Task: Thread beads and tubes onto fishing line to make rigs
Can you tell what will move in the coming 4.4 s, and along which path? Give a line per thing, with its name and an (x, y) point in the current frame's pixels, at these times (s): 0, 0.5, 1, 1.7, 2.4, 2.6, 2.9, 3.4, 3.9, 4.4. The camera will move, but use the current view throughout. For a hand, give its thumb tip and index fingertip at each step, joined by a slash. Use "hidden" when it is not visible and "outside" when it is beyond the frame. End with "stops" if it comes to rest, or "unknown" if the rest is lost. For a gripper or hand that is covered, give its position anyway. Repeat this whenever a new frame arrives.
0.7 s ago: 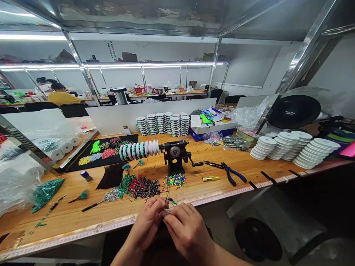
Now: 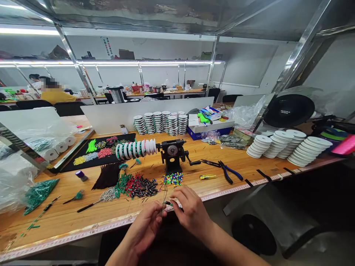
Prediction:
left hand: (163, 205)/(161, 205) (164, 203)/(156, 211) (162, 207)/(161, 209) (163, 200)/(157, 210) (158, 202)/(161, 206) (158, 201)/(161, 205) (163, 201)/(162, 206) (163, 201)/(157, 211) stops
right hand: (173, 200)/(169, 202) (170, 199)/(168, 203) (160, 194)/(158, 196) (161, 207)/(162, 213) (162, 195)/(159, 198) (160, 192)/(158, 194) (160, 189)/(159, 188) (170, 207)/(161, 206) (171, 205)/(165, 207) (159, 216)/(162, 214)

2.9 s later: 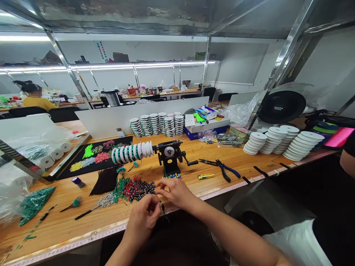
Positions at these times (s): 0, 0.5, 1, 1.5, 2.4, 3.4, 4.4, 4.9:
left hand: (162, 204)/(161, 209) (161, 204)/(156, 214) (162, 204)/(157, 214) (162, 205)/(158, 214) (159, 201)/(161, 204) (159, 204)/(165, 202) (159, 206)/(166, 204) (162, 204)/(163, 208)
right hand: (159, 191)/(158, 191) (169, 209)/(159, 209) (170, 207)/(164, 209) (158, 219)/(161, 217) (157, 192)/(157, 193) (158, 194)/(159, 194) (159, 194)/(160, 196) (164, 209)/(163, 211)

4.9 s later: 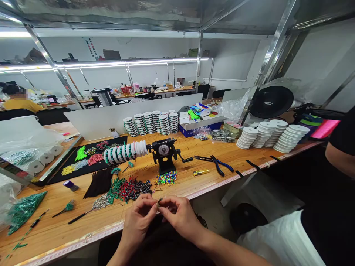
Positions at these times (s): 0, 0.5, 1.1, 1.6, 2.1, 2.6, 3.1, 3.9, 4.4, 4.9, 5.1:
right hand: (159, 208)/(158, 210) (156, 194)/(156, 197) (161, 201)/(156, 206) (164, 201)/(158, 201) (158, 208)/(158, 210) (159, 204)/(161, 202) (161, 205)/(159, 208) (160, 209)/(160, 213) (159, 208)/(164, 203) (156, 211)/(169, 202) (158, 211)/(171, 202)

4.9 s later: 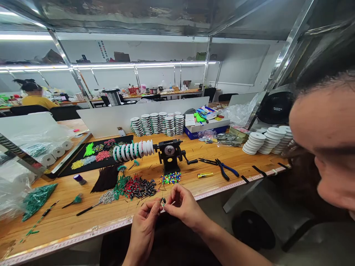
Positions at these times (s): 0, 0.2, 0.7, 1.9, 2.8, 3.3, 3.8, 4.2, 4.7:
right hand: (161, 208)/(173, 201) (163, 208)/(175, 200) (162, 208)/(174, 200) (167, 206)/(173, 199) (165, 206)/(173, 199) (159, 204)/(167, 201) stops

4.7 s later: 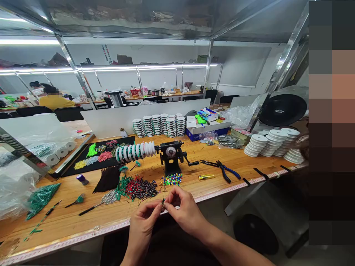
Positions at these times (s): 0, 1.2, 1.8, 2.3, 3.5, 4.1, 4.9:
left hand: (164, 205)/(163, 206) (162, 207)/(163, 205) (162, 208)/(162, 207) (160, 208)/(162, 209) (163, 207)/(153, 199) (162, 202)/(159, 200) (160, 205)/(159, 202)
right hand: (165, 204)/(169, 204) (163, 204)/(168, 205) (160, 202)/(174, 201) (163, 204)/(158, 207) (162, 207)/(158, 205) (165, 196)/(164, 202) (162, 198)/(162, 204)

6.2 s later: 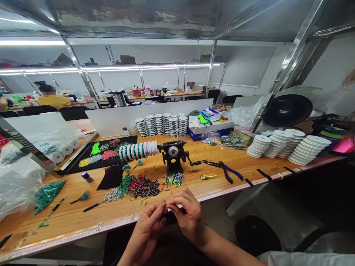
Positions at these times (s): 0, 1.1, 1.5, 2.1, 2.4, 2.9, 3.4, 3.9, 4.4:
fishing line rig with beads and green tubes: (167, 207) (166, 220) (167, 215) (170, 213) (170, 212) (167, 213) (166, 213) (163, 215) (161, 218)
small silver swivel: hidden (100, 206) (104, 195) (161, 206) (164, 207) (162, 206) (162, 212) (161, 215) (160, 222)
left hand: (164, 206)/(165, 209) (98, 207)/(97, 208) (107, 194)/(104, 198) (161, 206)/(161, 206) (163, 209)/(165, 211) (164, 211)/(165, 207) (164, 218)/(164, 216) (166, 223)/(162, 220) (166, 228)/(159, 227)
right hand: (170, 205)/(167, 208) (165, 212)/(166, 221) (164, 207)/(167, 216) (168, 202)/(168, 209) (167, 205)/(167, 211) (164, 207)/(166, 210) (174, 213)/(168, 219) (174, 217)/(163, 220) (167, 219)/(168, 217)

